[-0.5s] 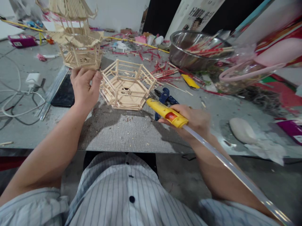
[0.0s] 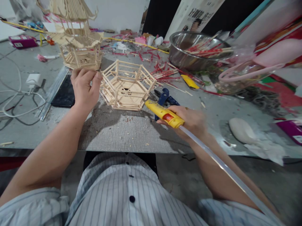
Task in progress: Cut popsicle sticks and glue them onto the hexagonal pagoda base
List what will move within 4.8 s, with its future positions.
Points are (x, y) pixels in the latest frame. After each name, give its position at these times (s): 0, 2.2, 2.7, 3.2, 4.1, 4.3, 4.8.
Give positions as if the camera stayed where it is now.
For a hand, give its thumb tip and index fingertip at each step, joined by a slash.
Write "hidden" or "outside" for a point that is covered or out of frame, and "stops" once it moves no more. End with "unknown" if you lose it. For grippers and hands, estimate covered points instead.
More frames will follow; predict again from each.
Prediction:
yellow hot glue gun: (165, 114) (202, 102) (205, 103) stops
left hand: (100, 74)/(101, 80) (91, 74)/(93, 75) (76, 75)/(77, 65) (120, 126)/(123, 127) (111, 117)/(109, 107) (107, 114)/(107, 105) (97, 103)/(102, 101)
right hand: (160, 118)/(164, 113) (198, 94)/(208, 103) (164, 86)/(162, 84) (153, 90)/(147, 87) (146, 97)/(144, 95) (144, 100)/(140, 99) (140, 105)/(137, 106)

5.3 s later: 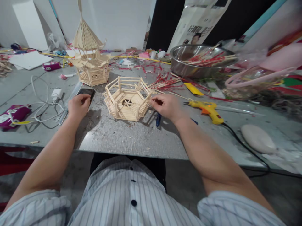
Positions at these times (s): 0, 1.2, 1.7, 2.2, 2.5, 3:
left hand: (88, 99)/(90, 98) (96, 102)/(95, 106) (89, 84)/(89, 87) (97, 85)/(100, 90) (98, 85)/(105, 92) (101, 86)/(107, 94)
right hand: (149, 102)/(149, 104) (146, 112)/(143, 113) (149, 107)/(144, 108) (126, 84)/(130, 83) (120, 88)/(122, 83) (121, 84)/(121, 83)

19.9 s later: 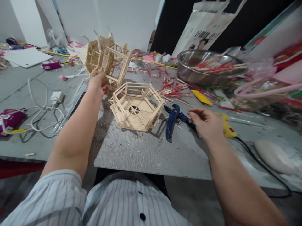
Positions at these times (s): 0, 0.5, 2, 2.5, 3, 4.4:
roofed stick pagoda: (106, 59) (106, 58) (109, 55) (109, 53) (108, 55) hidden

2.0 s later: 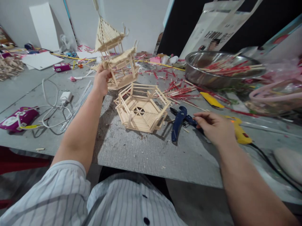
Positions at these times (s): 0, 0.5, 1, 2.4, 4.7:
roofed stick pagoda: (116, 56) (116, 54) (116, 56) hidden (111, 54)
left hand: (109, 71)/(108, 65) (112, 69)/(109, 57) (113, 68)/(109, 61) unknown

